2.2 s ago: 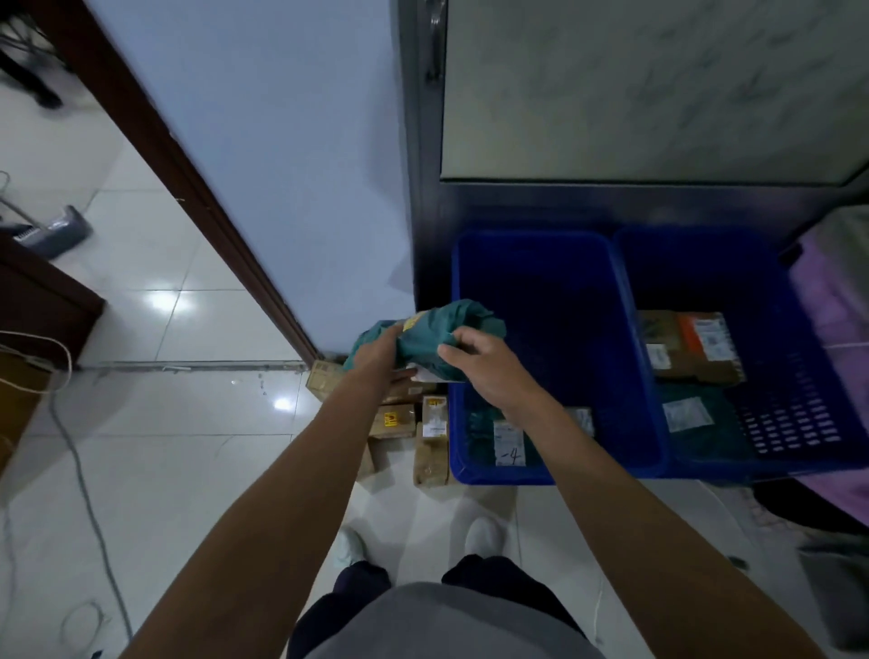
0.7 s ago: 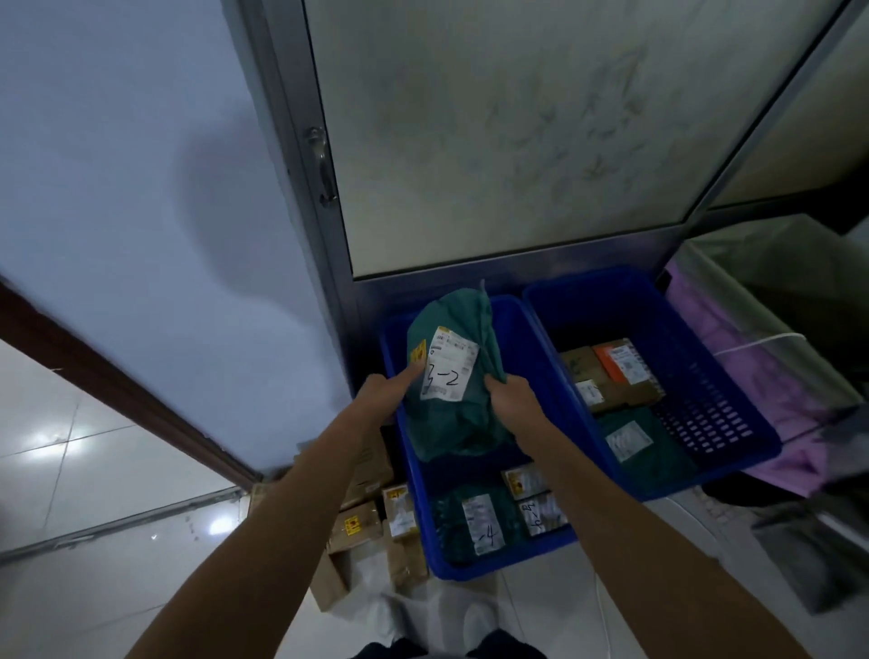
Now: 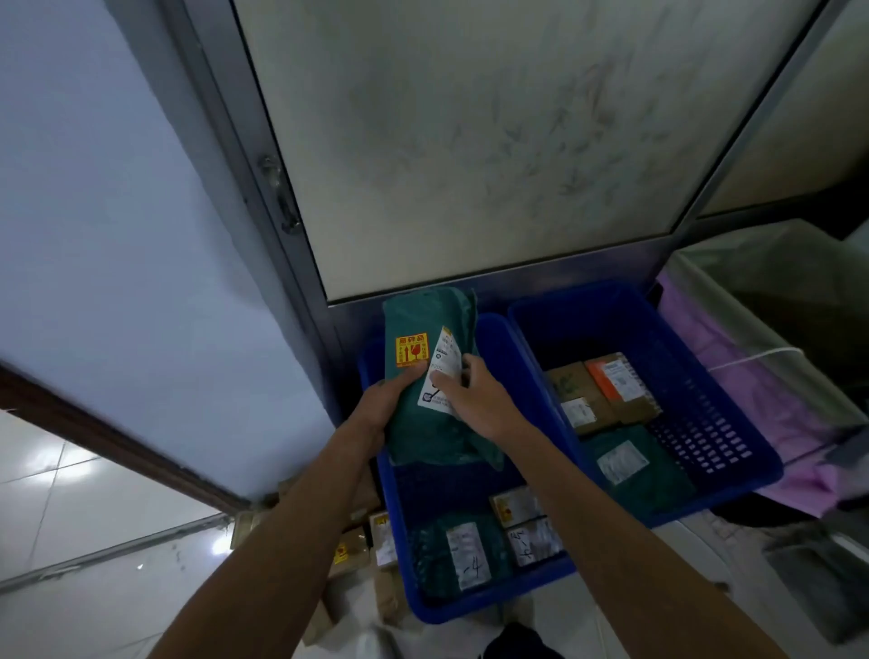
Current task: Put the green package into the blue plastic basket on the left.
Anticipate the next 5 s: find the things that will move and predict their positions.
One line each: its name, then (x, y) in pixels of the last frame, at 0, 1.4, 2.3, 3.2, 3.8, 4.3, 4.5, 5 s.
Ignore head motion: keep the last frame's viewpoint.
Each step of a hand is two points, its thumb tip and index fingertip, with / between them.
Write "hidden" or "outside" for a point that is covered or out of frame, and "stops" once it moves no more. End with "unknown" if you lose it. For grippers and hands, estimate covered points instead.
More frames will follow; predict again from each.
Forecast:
green plastic package: (434, 376) (457, 410) (465, 489) (452, 507) (453, 502) (450, 509) stops
left hand: (431, 370)/(433, 383) (442, 403)/(432, 421) (437, 494)/(423, 464) (450, 513)/(429, 486) (462, 513)/(441, 472) (450, 504)/(437, 483) (441, 510)/(429, 494) (438, 510)/(422, 493)
right hand: (433, 370)/(452, 357) (479, 406)/(491, 406) (469, 462)/(471, 468) (466, 482)/(473, 468) (470, 466)/(473, 477) (470, 490)/(476, 481) (471, 499)/(475, 471) (471, 498)/(474, 476)

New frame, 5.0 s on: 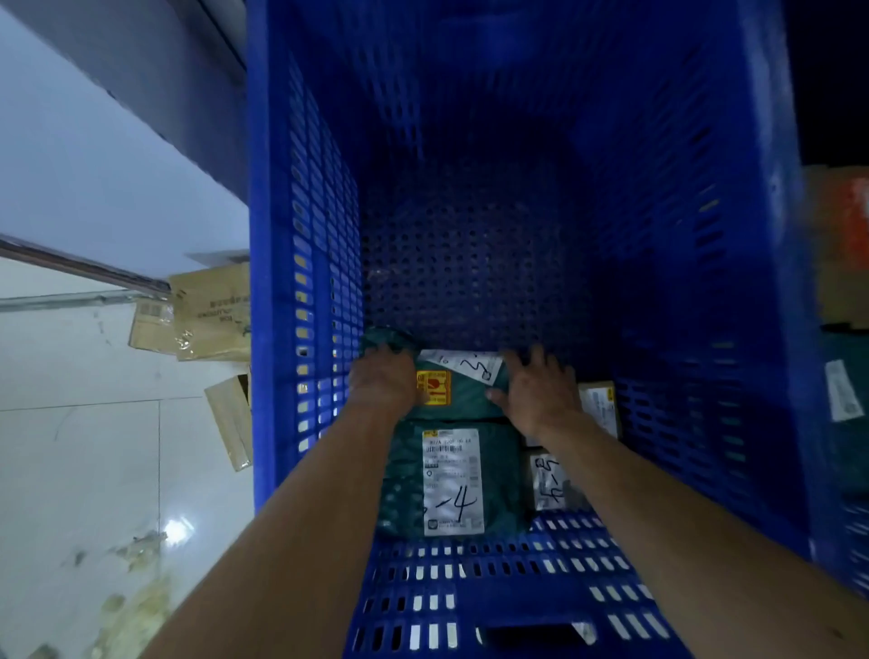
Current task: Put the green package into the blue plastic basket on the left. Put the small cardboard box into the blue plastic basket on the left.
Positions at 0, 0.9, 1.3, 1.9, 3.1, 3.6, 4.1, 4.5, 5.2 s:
small cardboard box with white and yellow labels: hidden hidden (310, 395) (310, 395) (342, 386) (300, 416) (181, 508) outside hidden
left hand: (422, 394)/(403, 355) (409, 461)/(359, 413) outside outside/(28, 538) (317, 422)/(326, 412) (280, 445)/(294, 446) (167, 530)/(186, 545) outside unknown
right hand: (487, 387)/(503, 347) (449, 438)/(491, 372) (199, 385)/(258, 402) (100, 555)/(150, 532) (335, 427)/(361, 412) (315, 434)/(334, 434) (197, 531)/(241, 502) outside unknown

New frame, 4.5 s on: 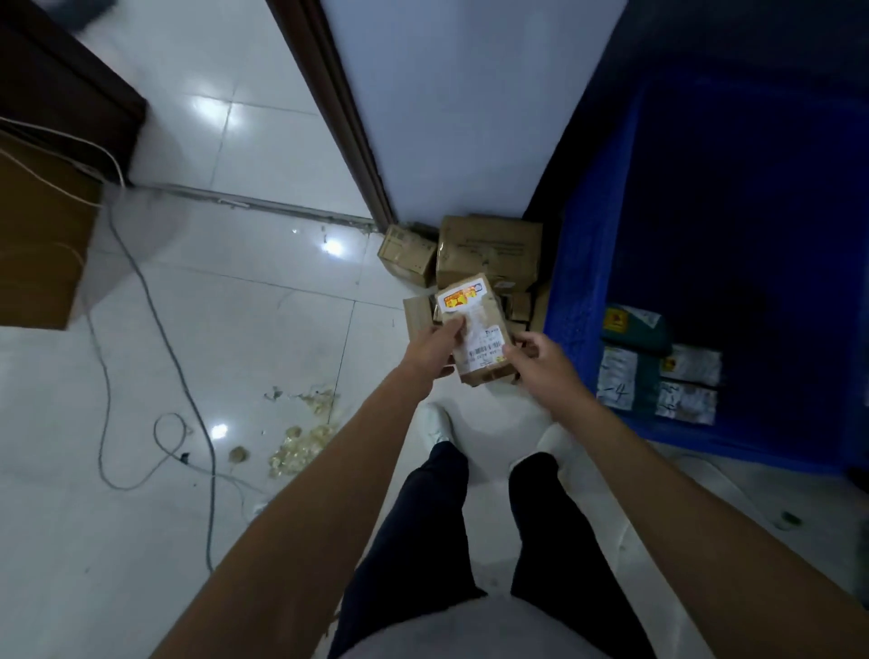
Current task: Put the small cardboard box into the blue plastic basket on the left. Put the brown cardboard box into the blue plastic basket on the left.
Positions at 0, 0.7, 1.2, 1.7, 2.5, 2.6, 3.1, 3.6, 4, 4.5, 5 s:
small cardboard box with white and yellow labels: (475, 327) (605, 276) (757, 320) (819, 359) (713, 394) (703, 397) (689, 404) (699, 405) stops
left hand: (463, 317)/(467, 333) (558, 244)/(537, 264) (719, 304)/(694, 302) (757, 358)/(755, 375) (681, 389)/(676, 395) (674, 396)/(667, 402) (658, 399)/(640, 397) (683, 394)/(665, 403) (736, 382)/(712, 395) (657, 379)/(622, 378) (471, 344)/(452, 345)
right hand: (506, 343)/(511, 334) (684, 311)/(648, 317) (836, 342)/(811, 328) (855, 377)/outside (722, 401)/(735, 372) (714, 401)/(729, 373) (708, 420)/(705, 386) (732, 415)/(736, 391) (798, 438)/(788, 427) (738, 407)/(726, 399) (599, 380)/(610, 401)

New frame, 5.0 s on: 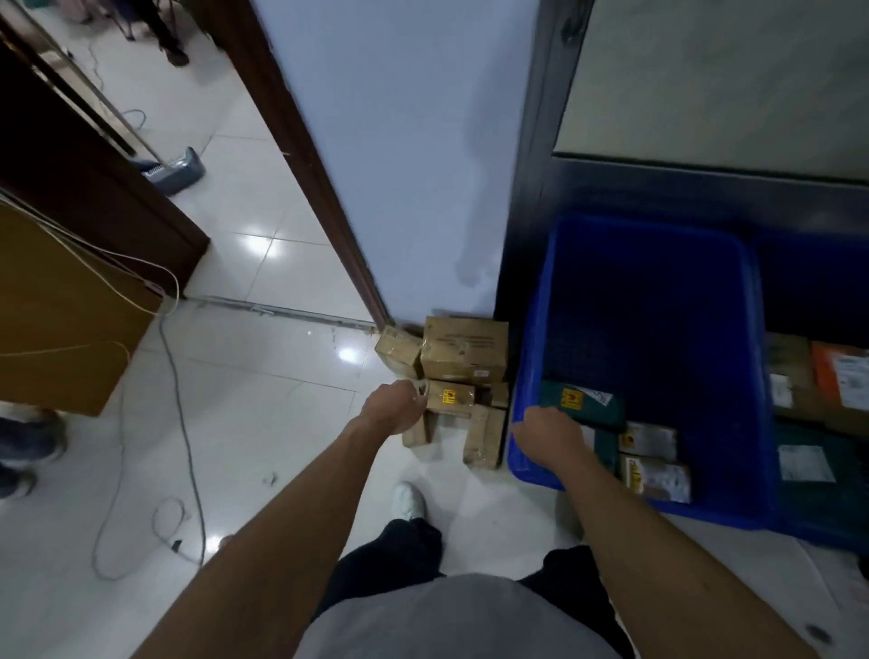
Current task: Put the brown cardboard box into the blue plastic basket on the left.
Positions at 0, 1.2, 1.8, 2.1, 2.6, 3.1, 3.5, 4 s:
brown cardboard box with handwriting: (485, 436) (485, 436) (483, 430) (482, 425) (465, 405) (487, 340) (607, 276) (701, 246)
left hand: (423, 395)/(412, 400) (445, 450)/(450, 453) (467, 443)/(470, 440) (459, 441)/(466, 436) (434, 413)/(446, 409) (441, 350)/(455, 348) (601, 304)/(543, 299) (707, 265)/(636, 245)
right hand: (527, 425)/(532, 439) (473, 448)/(491, 447) (478, 439)/(499, 445) (479, 440)/(495, 447) (462, 424)/(486, 428) (474, 374)/(510, 361) (578, 342)/(625, 301) (670, 359)/(721, 277)

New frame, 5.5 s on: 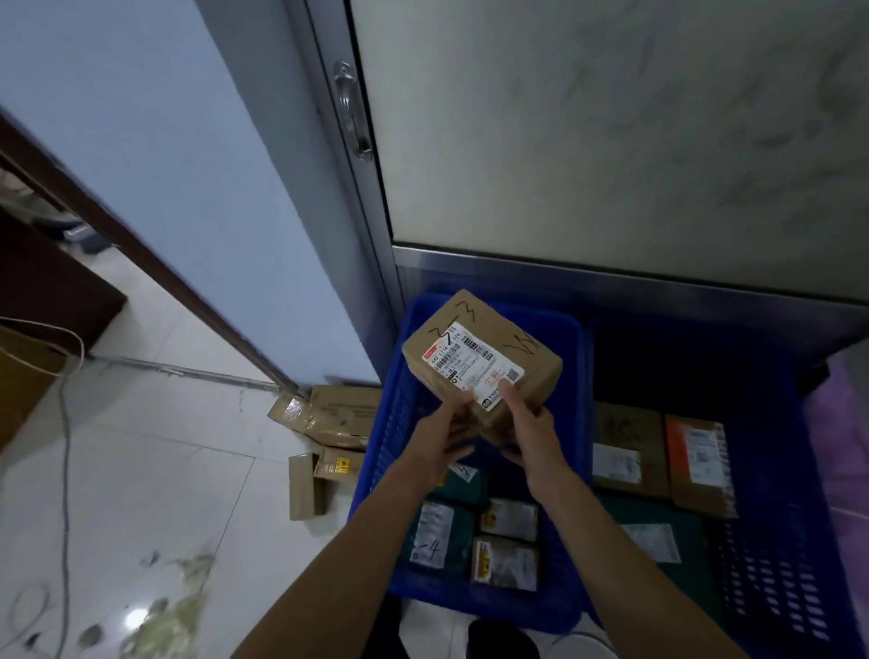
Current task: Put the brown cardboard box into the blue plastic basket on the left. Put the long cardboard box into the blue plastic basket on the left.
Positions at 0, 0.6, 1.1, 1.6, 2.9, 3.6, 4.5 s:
brown cardboard box with handwriting: (482, 361) (463, 407) (444, 419) (444, 423) (444, 420) (445, 429) (445, 429)
left hand: (475, 395)/(478, 413) (433, 407)/(425, 403) (428, 435)/(417, 424) (413, 436)/(406, 430) (431, 458)/(417, 419) (412, 453)/(401, 436) (270, 561)/(263, 545)
right hand: (501, 383)/(518, 398) (485, 410)/(505, 415) (461, 435)/(470, 434) (465, 438)/(472, 454) (459, 455)/(480, 448) (468, 478)/(467, 482) (357, 589)/(361, 609)

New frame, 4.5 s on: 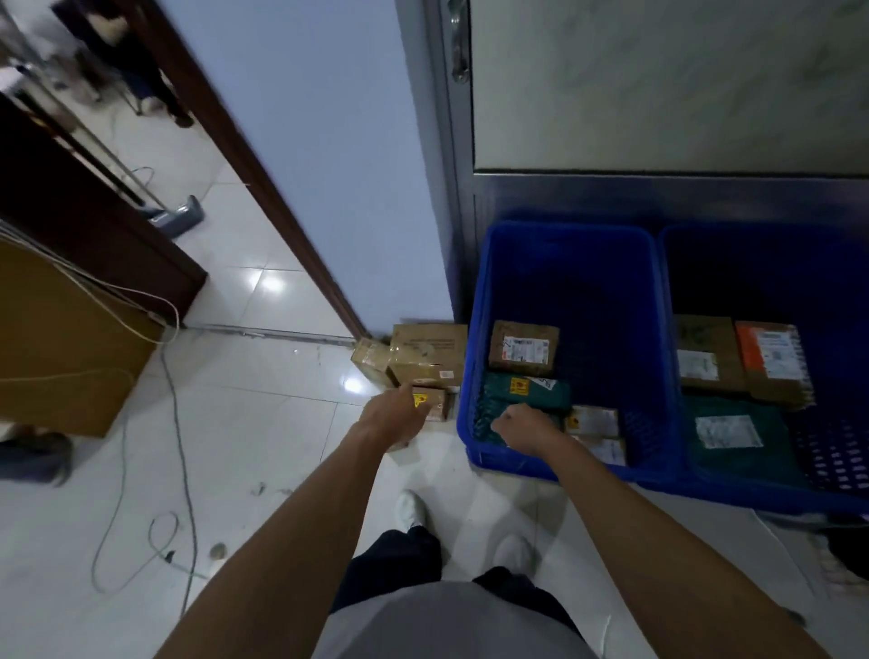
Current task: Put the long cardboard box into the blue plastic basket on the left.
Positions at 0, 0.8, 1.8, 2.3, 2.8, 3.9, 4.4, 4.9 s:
long taped cardboard box: (390, 415) (390, 415) (383, 419) (379, 420) (344, 385) (469, 259) (542, 228) (544, 209)
left hand: (427, 399)/(414, 396) (336, 397)/(330, 395) (367, 417)/(371, 424) (366, 421)/(379, 431) (322, 384)/(340, 401) (427, 272)/(436, 276) (481, 257)/(504, 238) (489, 236)/(507, 207)
right hand: (497, 424)/(504, 435) (403, 421)/(416, 437) (383, 435)/(403, 427) (373, 432)/(386, 429) (335, 399)/(352, 392) (448, 300)/(479, 267) (516, 277)/(567, 254) (487, 229)/(562, 218)

